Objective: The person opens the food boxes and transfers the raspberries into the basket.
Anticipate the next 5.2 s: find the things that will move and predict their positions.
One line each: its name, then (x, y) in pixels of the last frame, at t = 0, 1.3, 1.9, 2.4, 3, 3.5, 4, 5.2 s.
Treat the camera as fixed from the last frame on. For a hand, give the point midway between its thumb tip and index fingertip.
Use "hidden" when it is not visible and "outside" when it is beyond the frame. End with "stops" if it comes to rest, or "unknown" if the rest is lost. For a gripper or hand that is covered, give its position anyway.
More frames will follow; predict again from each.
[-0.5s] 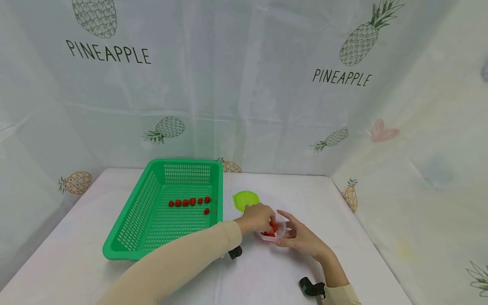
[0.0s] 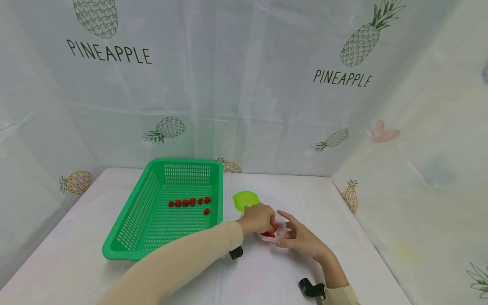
red raspberry: (274, 228) (217, 189) (201, 205) (200, 209) stops
left hand: (274, 231) (216, 193) (199, 209) (198, 212) (199, 208) (219, 192) (258, 204) (271, 229)

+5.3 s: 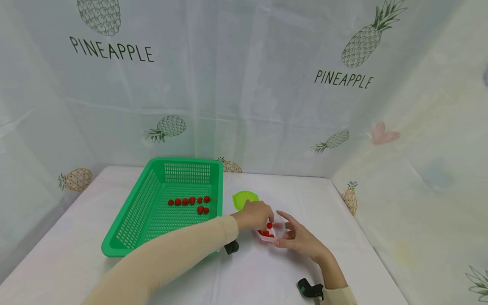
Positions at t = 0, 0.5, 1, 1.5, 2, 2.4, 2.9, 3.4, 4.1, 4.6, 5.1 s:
red raspberry: (269, 225) (271, 226) (270, 225) (264, 208) (215, 192) (193, 201) (190, 208) stops
left hand: (271, 229) (272, 229) (271, 227) (265, 209) (216, 192) (195, 201) (191, 210) (191, 212) (197, 202) (229, 196) (265, 216)

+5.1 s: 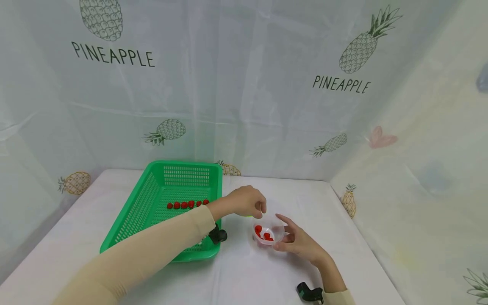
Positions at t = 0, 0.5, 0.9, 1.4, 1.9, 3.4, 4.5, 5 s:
red raspberry: (267, 236) (267, 236) (267, 236) (267, 235) (267, 235) (234, 201) (182, 210) (183, 213)
left hand: (264, 219) (270, 227) (270, 234) (269, 238) (269, 238) (235, 204) (182, 213) (184, 216)

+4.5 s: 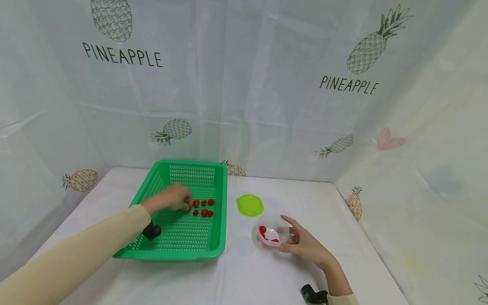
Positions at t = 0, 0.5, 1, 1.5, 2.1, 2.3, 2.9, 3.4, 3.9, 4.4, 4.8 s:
left hand: (188, 212) (190, 215) (190, 212) (209, 200) (247, 204) (258, 209) (269, 226) (269, 229) stops

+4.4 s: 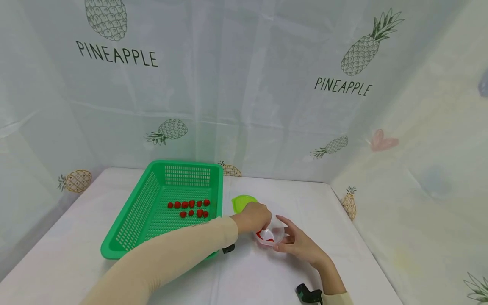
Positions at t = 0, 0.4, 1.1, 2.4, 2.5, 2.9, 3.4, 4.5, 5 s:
red raspberry: (260, 230) (261, 230) (262, 219) (175, 207) (175, 208) (176, 212) stops
left hand: (263, 233) (264, 232) (266, 220) (174, 209) (174, 211) (176, 213) (176, 213) (260, 214) (263, 230)

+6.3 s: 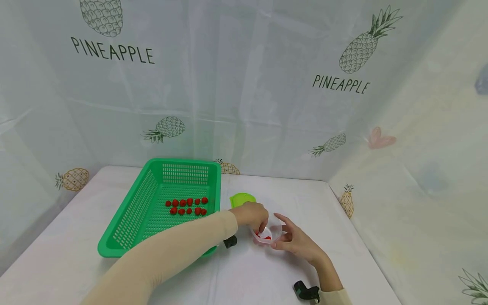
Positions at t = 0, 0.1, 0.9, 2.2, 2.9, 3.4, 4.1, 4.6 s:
red raspberry: (257, 233) (257, 233) (255, 208) (166, 204) (164, 209) (165, 210) (162, 210) hidden
left hand: (259, 236) (260, 235) (258, 210) (165, 207) (161, 211) (163, 211) (187, 196) (243, 205)

